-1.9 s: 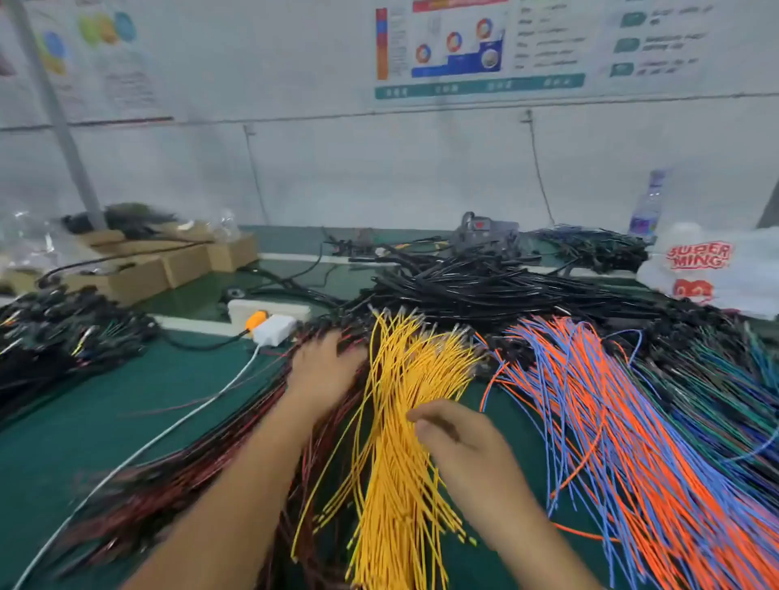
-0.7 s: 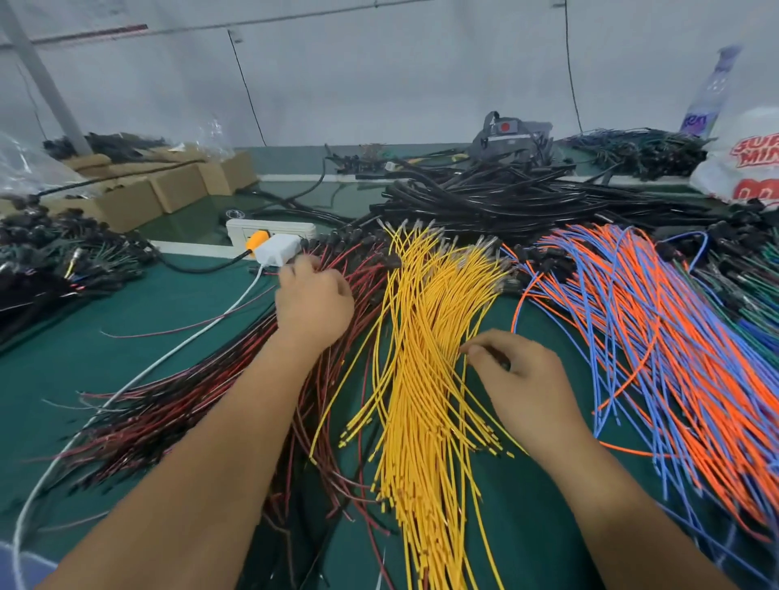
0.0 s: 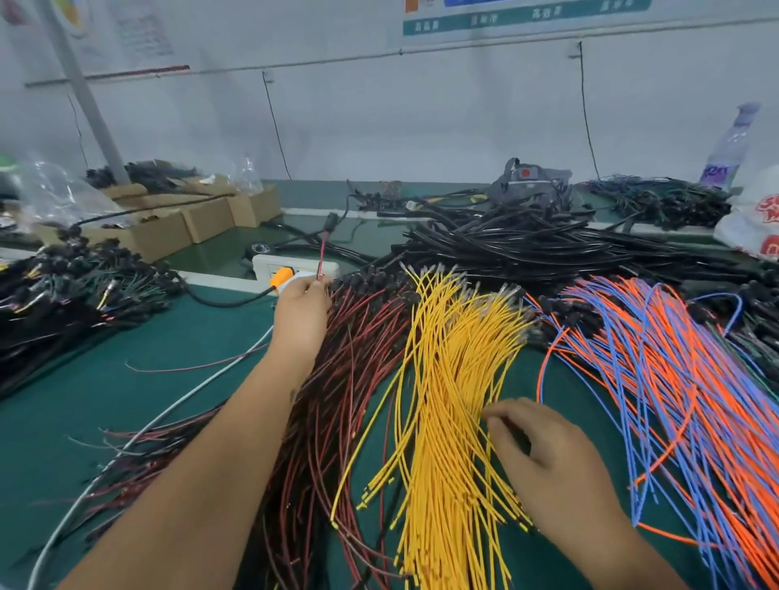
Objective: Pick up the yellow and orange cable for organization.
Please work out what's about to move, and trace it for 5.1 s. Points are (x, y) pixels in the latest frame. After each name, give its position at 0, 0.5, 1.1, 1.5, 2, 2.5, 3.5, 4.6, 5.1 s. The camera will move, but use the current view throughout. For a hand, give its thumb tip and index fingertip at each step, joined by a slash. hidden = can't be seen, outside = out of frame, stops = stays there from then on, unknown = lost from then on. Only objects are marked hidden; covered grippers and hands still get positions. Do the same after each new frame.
multicolored wire bundle: (316, 292) (469, 341) (612, 435) (560, 435) (559, 435) (546, 387) (489, 378) (517, 382) (536, 401)
left hand: (314, 282)/(332, 283) (470, 343)/(488, 325) (388, 365)/(389, 374) (460, 323)/(454, 314) (431, 314)/(431, 317) (532, 373)/(544, 372) (490, 332)/(509, 339) (522, 336)/(546, 346) (561, 358)/(586, 377)
right hand: (486, 420)/(469, 423) (470, 333)/(446, 342) (601, 301)/(590, 299) (533, 364)/(522, 379) (541, 356)/(525, 371) (564, 339)/(543, 343) (522, 367)/(541, 379) (534, 362)/(527, 375) (583, 313)/(597, 344)

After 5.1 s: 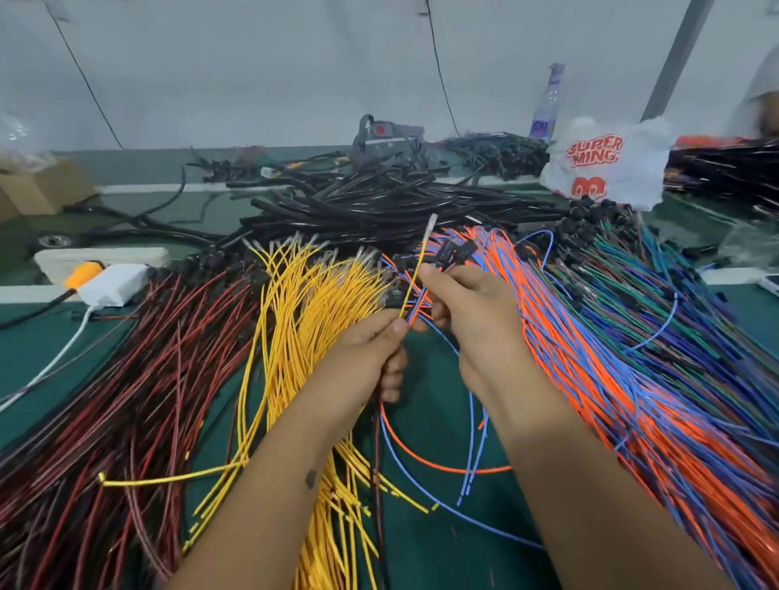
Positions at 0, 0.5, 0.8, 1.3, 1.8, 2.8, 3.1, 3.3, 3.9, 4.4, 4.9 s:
multicolored wire bundle: (387, 365) (364, 341) (328, 299) (285, 222) (441, 343) (443, 347) (442, 347) (443, 346) stops
left hand: (406, 317)/(428, 330) (362, 295)/(383, 305) (292, 235)/(305, 231) (313, 184)/(319, 204) (438, 302)/(463, 313) (440, 303)/(460, 322) (442, 303)/(466, 318) (442, 302)/(467, 315) (439, 303)/(466, 314) (441, 303)/(467, 318) (442, 302)/(463, 320)
right hand: (421, 267)/(434, 296) (379, 276)/(362, 290) (323, 315)/(315, 338) (404, 373)/(399, 375) (666, 296)/(656, 305) (621, 292)/(645, 293) (668, 252)/(675, 262) (715, 213)/(705, 219) (628, 291)/(645, 303) (662, 348)/(692, 343) (769, 179)/(770, 179)

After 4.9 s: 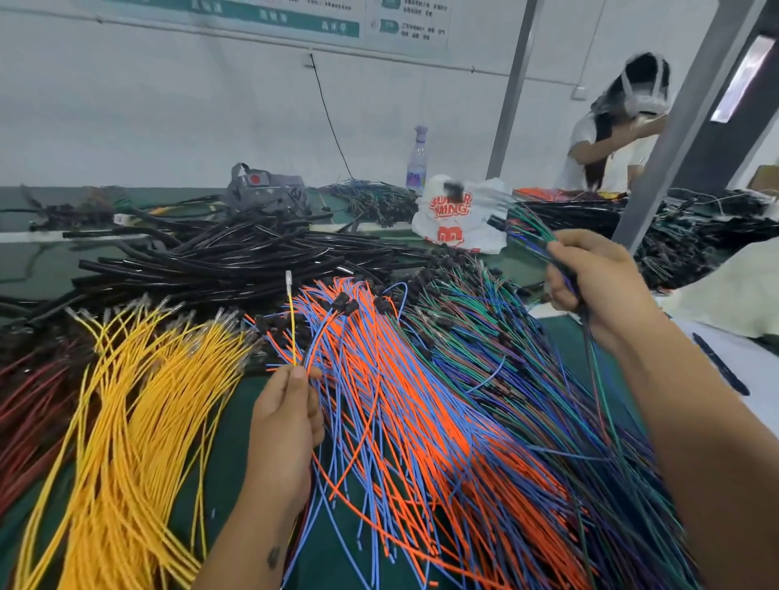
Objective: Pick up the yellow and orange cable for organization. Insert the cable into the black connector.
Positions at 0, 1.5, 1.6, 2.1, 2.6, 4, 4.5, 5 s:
multicolored wire bundle: (299, 408) (113, 443) (132, 447) (166, 464) (192, 455) (214, 453) (201, 443) (223, 437)
left hand: (295, 367)/(318, 383) (120, 331)/(127, 336) (122, 365)/(128, 370) (155, 383)/(188, 392) (184, 393)/(218, 387) (215, 402)/(256, 413) (184, 388)/(218, 415) (213, 394)/(242, 417)
right hand: (544, 245)/(543, 246) (343, 192)/(328, 204) (279, 318)/(260, 333) (242, 390)/(215, 411) (196, 420)/(187, 390) (274, 367)/(292, 382) (266, 385)/(251, 367) (275, 373)/(271, 360)

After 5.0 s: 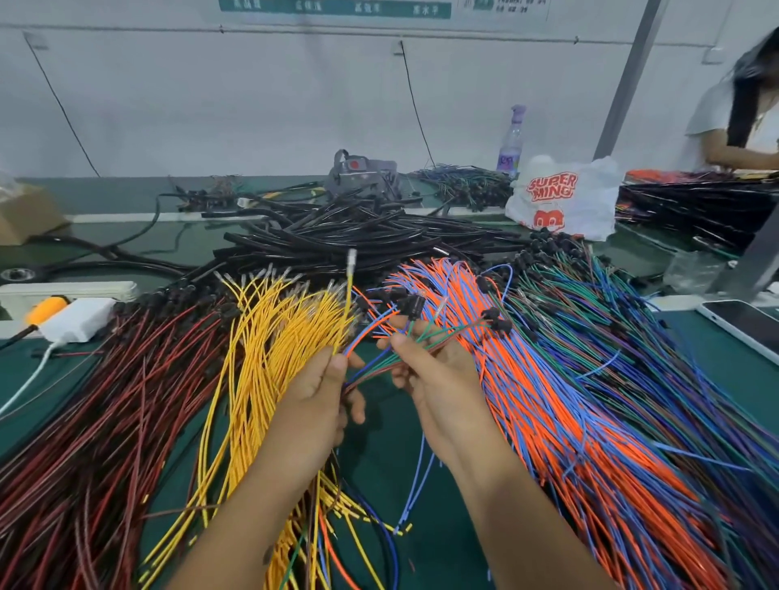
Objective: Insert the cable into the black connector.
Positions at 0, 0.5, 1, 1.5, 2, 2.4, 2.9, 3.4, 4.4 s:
multicolored wire bundle: (348, 387) (371, 390) (379, 382) (399, 358) (427, 312) (484, 309) (382, 242) (401, 236) (493, 336)
left hand: (340, 349)/(365, 371) (370, 376)/(389, 406) (377, 370)/(390, 406) (402, 358)/(411, 395) (379, 348)/(391, 375) (420, 382)/(421, 403) (374, 265)/(382, 275) (358, 279)/(370, 301) (376, 373)/(361, 392)
right hand: (391, 337)/(389, 323) (399, 337)/(415, 319) (403, 325)/(382, 325) (397, 333)/(383, 355) (489, 244)/(484, 282) (567, 230)/(568, 250) (393, 405)/(372, 413) (385, 323)/(351, 354) (460, 319)/(431, 341)

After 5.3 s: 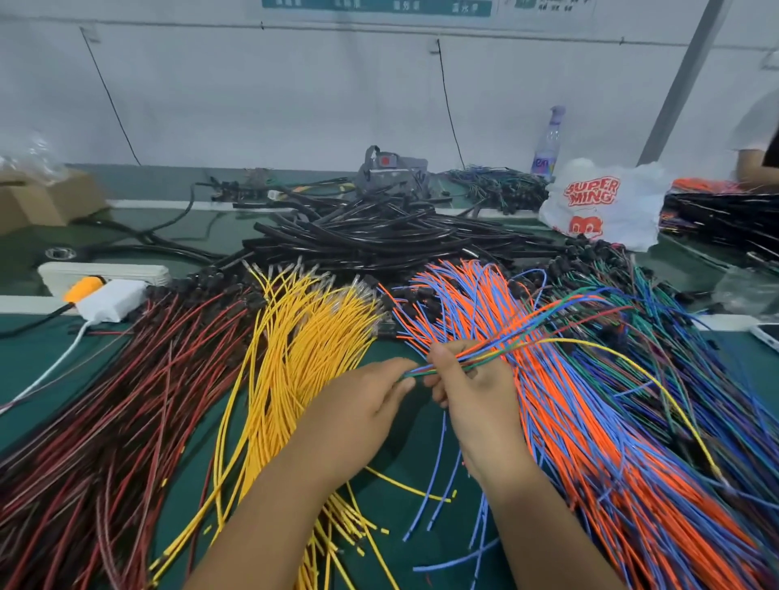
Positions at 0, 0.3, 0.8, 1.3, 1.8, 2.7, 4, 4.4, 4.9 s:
multicolored wire bundle: (517, 338) (542, 335) (539, 337) (525, 340) (526, 344) (533, 353) (518, 310) (540, 310) (537, 309)
left hand: (414, 376)/(425, 376) (387, 355)/(411, 362) (354, 323)/(380, 326) (362, 347)/(388, 348) (368, 341)/(371, 343) (364, 353)/(365, 351) (372, 313)/(382, 314) (373, 265)/(376, 269) (370, 281)/(369, 275)
right hand: (435, 346)/(428, 363) (460, 339)/(450, 355) (438, 341)/(430, 359) (399, 350)/(395, 364) (419, 341)/(415, 348) (411, 358)/(408, 360) (391, 313)/(388, 315) (439, 319)/(438, 319) (434, 320)/(432, 321)

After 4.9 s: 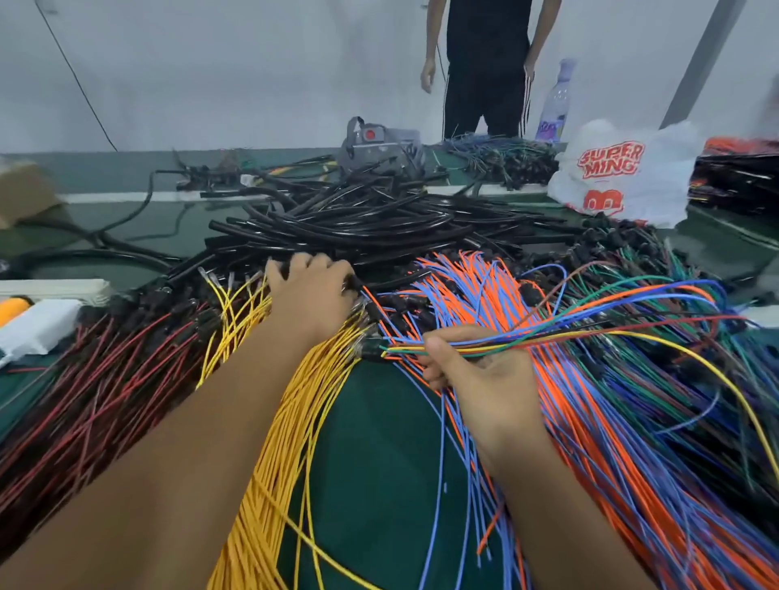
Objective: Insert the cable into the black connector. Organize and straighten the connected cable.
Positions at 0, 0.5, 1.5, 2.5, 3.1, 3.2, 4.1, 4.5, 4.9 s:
multicolored wire bundle: (560, 328) (570, 326) (555, 362) (545, 379) (550, 384) (547, 383) (570, 374) (573, 375) (572, 381)
black sleeve tube: hidden (305, 189) (260, 403) (214, 473) (213, 475) (211, 478) (190, 487) (192, 445) (194, 444)
left hand: (352, 285)/(352, 277) (340, 165)/(347, 168) (371, 416)/(369, 389) (365, 418)/(362, 400) (360, 412)/(361, 401) (363, 415)/(365, 403) (338, 396)/(345, 381) (347, 406)/(360, 377) (350, 410)/(365, 409)
right hand: (427, 340)/(424, 346) (424, 343)/(422, 349) (415, 376)/(413, 388) (396, 392)/(390, 406) (376, 405)/(371, 407) (371, 409)/(365, 412) (395, 390)/(390, 396) (400, 387)/(395, 387) (398, 390)/(393, 395)

